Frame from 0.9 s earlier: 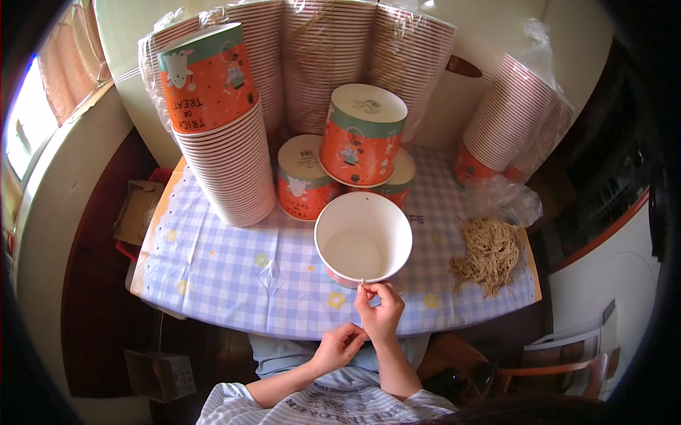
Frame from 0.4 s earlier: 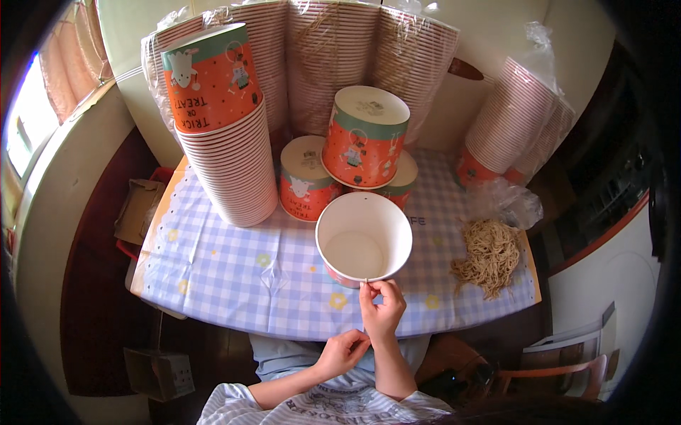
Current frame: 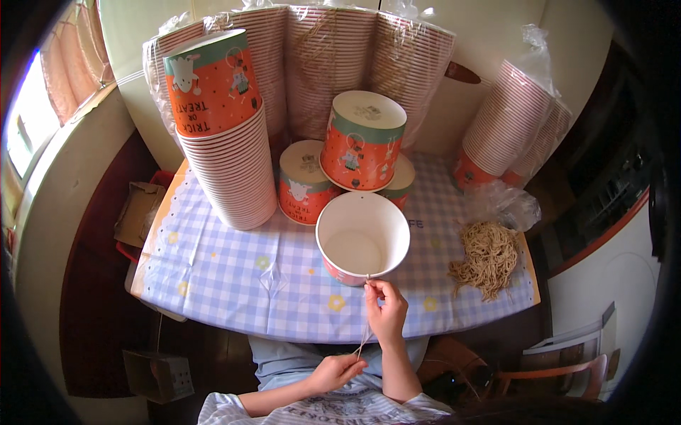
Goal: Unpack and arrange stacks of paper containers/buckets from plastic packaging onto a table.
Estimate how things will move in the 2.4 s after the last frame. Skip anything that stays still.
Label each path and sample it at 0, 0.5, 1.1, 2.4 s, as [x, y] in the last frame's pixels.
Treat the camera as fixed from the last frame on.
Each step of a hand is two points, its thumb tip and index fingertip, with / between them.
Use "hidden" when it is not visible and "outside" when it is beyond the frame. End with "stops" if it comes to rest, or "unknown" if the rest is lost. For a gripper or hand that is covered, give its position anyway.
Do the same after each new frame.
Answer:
orange paper bucket with white interior: [363, 238] [382, 250] [397, 263] [400, 268]
piece of beige twine: [366, 331] [368, 337] [394, 327] [372, 304]
left hand: [362, 364]/[363, 365] [315, 381]/[317, 381] [324, 377]/[321, 372] [336, 303]/[335, 287]
right hand: [367, 286]/[371, 283] [428, 276]/[429, 274] [461, 263]/[458, 254] [394, 295]/[402, 278]

